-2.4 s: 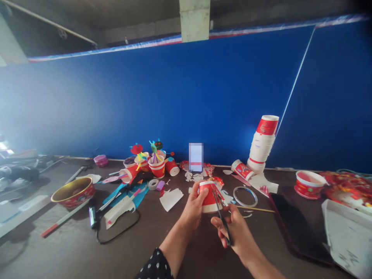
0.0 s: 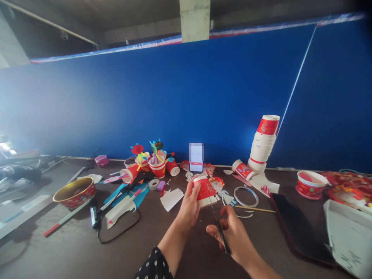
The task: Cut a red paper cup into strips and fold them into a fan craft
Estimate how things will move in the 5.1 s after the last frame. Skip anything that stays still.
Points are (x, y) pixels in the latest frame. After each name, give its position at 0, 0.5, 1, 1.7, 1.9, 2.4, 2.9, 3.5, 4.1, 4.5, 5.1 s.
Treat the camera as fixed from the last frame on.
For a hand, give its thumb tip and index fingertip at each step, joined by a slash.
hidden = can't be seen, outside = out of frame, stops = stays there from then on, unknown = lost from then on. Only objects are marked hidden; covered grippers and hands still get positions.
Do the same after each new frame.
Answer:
red and white paper cup: (205, 190) (205, 190) (205, 190) (208, 194) (208, 194) (209, 195) (211, 197) (211, 197) (211, 196) (206, 199) (203, 194)
black-handled scissors: (217, 222) (217, 222) (217, 221) (219, 221) (219, 220) (219, 219) (221, 217) (222, 216) (223, 214) (223, 215) (219, 219)
left hand: (200, 181)/(198, 174) (201, 181)/(197, 174) (201, 182)/(197, 174) (204, 183)/(203, 177) (206, 183)/(205, 179) (207, 184)/(205, 179) (209, 186)/(207, 180) (208, 186)/(207, 180) (205, 184)/(206, 180) (201, 185)/(206, 181) (196, 180)/(204, 182)
right hand: (206, 225)/(220, 217) (206, 221)/(220, 216) (207, 221)/(221, 217) (208, 220)/(221, 215) (208, 219)/(221, 215) (208, 219)/(221, 216) (210, 217)/(219, 212) (211, 215)/(220, 215) (213, 215)/(221, 214) (215, 217)/(220, 217) (216, 221)/(220, 220)

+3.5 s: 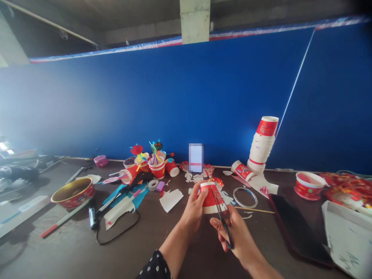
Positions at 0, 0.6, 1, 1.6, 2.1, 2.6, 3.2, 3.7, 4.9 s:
red and white paper cup: (210, 198) (210, 197) (206, 199) (202, 195) (201, 193) (201, 193) (201, 194) (201, 193) (207, 199)
left hand: (208, 187)/(206, 181) (205, 185)/(205, 181) (201, 186)/(205, 182) (195, 181)/(204, 183) (193, 180)/(198, 178) (194, 181)/(195, 176) (195, 182)/(195, 180) (195, 182)/(195, 181) (203, 185)/(202, 187)
right hand: (210, 216)/(220, 216) (212, 216)/(220, 215) (214, 218)/(220, 218) (215, 222)/(219, 221) (212, 224)/(219, 218) (210, 224)/(219, 219) (210, 224)/(220, 220) (209, 223)/(220, 220) (213, 220)/(221, 220)

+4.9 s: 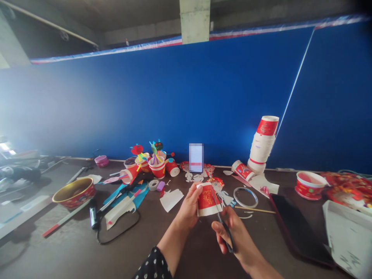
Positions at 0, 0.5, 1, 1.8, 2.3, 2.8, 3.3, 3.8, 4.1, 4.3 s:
red and white paper cup: (207, 199) (208, 200) (208, 200) (207, 199) (207, 199) (208, 199) (209, 199) (209, 199) (203, 194) (201, 192)
left hand: (203, 185)/(203, 187) (204, 186)/(204, 188) (204, 186)/(204, 188) (202, 184)/(203, 186) (204, 185)/(204, 187) (204, 185)/(204, 187) (204, 185)/(206, 187) (203, 186)/(205, 185) (198, 182)/(199, 181) (195, 180)/(195, 179)

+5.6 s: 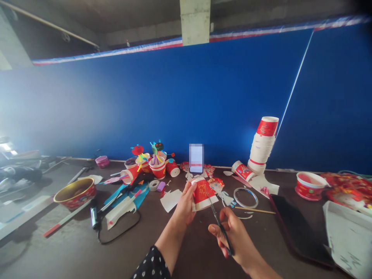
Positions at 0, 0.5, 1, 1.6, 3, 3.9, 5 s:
red and white paper cup: (202, 193) (206, 197) (206, 197) (209, 198) (212, 199) (212, 199) (214, 196)
black-handled scissors: (217, 221) (219, 220) (219, 219) (221, 217) (223, 215) (223, 215) (226, 217)
left hand: (198, 182)/(198, 182) (201, 184)/(201, 184) (203, 185)/(203, 184) (206, 186)/(206, 187) (208, 187)/(208, 185) (209, 186)/(208, 185) (208, 185)/(217, 188)
right hand: (209, 222)/(222, 220) (210, 221)/(221, 221) (211, 218)/(222, 220) (212, 215)/(222, 217) (213, 215)/(221, 212) (211, 216)/(222, 212) (214, 215)/(222, 212)

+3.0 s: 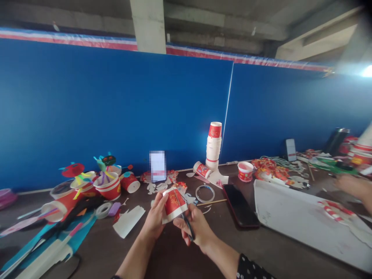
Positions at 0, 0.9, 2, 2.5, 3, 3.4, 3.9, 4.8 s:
red and white paper cup: (174, 205) (174, 206) (175, 202) (170, 198) (166, 196) (168, 196) (168, 197) (172, 200)
black-handled scissors: (184, 217) (185, 218) (186, 218) (184, 219) (180, 224) stops
left hand: (169, 194)/(170, 191) (170, 193)/(170, 192) (168, 192)/(178, 193) (164, 191)/(171, 188) (159, 189)/(163, 184) (163, 190)/(162, 182) (163, 189)/(162, 182) (166, 191)/(167, 185)

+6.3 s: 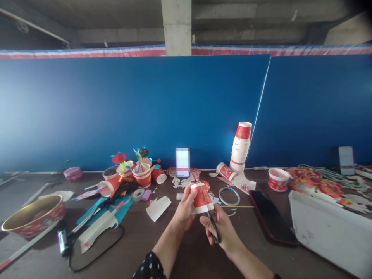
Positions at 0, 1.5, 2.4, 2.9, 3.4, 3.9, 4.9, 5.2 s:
red and white paper cup: (201, 198) (192, 191) stops
black-handled scissors: (210, 216) (207, 221) (208, 217) (212, 211) (212, 210) (209, 214) (206, 222) (206, 223)
left hand: (197, 189)/(198, 185) (187, 183)/(187, 178) (188, 183)/(188, 177) (189, 184)/(192, 180) (191, 185)/(189, 179) (187, 184)/(190, 179) (189, 186)/(191, 181) (191, 187)/(191, 180)
right hand: (199, 218)/(206, 213) (197, 221)/(209, 218) (199, 216)/(211, 215) (205, 209)/(212, 215) (207, 207)/(213, 215) (202, 214)/(212, 215) (196, 225)/(209, 218) (195, 225)/(209, 218)

